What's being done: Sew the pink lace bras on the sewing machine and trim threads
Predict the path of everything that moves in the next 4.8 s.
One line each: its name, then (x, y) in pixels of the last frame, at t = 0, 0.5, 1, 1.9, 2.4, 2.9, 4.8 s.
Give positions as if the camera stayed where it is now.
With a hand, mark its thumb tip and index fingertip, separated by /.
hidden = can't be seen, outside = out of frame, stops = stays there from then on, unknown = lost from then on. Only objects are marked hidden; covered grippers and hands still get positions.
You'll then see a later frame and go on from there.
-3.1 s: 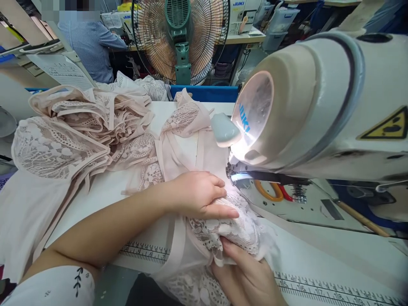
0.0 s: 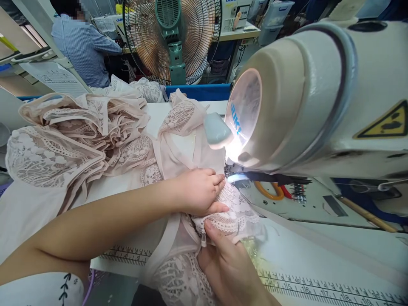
pink lace bra: (210, 231) (210, 226) (208, 224) (181, 206) (188, 223) (184, 228) (181, 221)
wooden-handled awl: (365, 212) (365, 212) (365, 212) (365, 212) (345, 205) (295, 248) (243, 215)
left hand: (227, 210)/(224, 182) (226, 204)/(216, 185) (216, 192)/(204, 187) (176, 187)/(174, 196) (222, 209)/(224, 197) (223, 226)/(232, 205) (215, 201)/(224, 200)
right hand: (209, 217)/(196, 195) (207, 212)/(195, 189) (207, 211)/(196, 191) (272, 252)/(263, 247) (350, 216)/(353, 221) (315, 279)/(292, 254) (247, 238)/(239, 216)

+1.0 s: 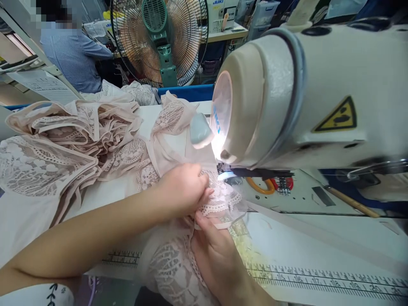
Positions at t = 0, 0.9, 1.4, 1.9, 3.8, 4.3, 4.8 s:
pink lace bra: (201, 223) (175, 207) (184, 223) (180, 228) (177, 221) stops
wooden-handled awl: (348, 200) (348, 200) (332, 195) (283, 240) (235, 212) (235, 215) (236, 215)
left hand: (209, 190)/(197, 186) (169, 188)/(167, 197) (215, 207)/(217, 195) (217, 224)/(225, 202) (208, 199)/(217, 198) (207, 196)/(217, 191) (207, 194)/(217, 195)
right hand: (198, 209)/(188, 191) (262, 245)/(254, 241) (337, 205)/(340, 210) (304, 268)/(282, 246) (240, 233)/(231, 213) (242, 235)/(229, 216) (248, 238)/(232, 216)

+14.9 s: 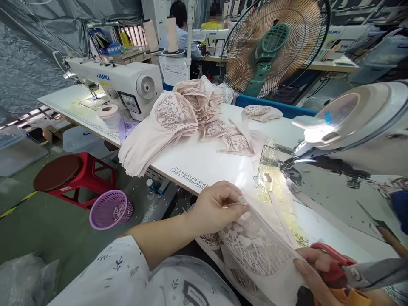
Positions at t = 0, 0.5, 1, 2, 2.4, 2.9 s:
pink lace bra: (261, 251) (248, 244) (208, 261) (254, 288) (275, 266) (268, 253)
red and orange handled scissors: (341, 276) (323, 297) outside (263, 276) outside (294, 281)
left hand: (251, 210)/(239, 210) (209, 195)/(211, 196) (166, 209)/(161, 210) (257, 284)/(251, 275) (263, 265)/(252, 264) (262, 262)/(243, 255)

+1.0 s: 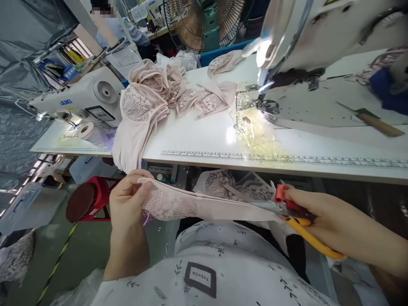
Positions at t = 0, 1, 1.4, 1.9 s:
pink lace bra: (201, 206) (257, 214) (268, 190) (260, 183)
red and orange handled scissors: (295, 215) (262, 202) (336, 192) (286, 194)
left hand: (151, 183)/(148, 184) (259, 210)/(255, 207) (257, 194)/(249, 197) (253, 191)/(239, 194)
right hand: (286, 214)/(301, 219) (265, 204)/(267, 204) (296, 189)/(301, 194) (266, 190)/(277, 191)

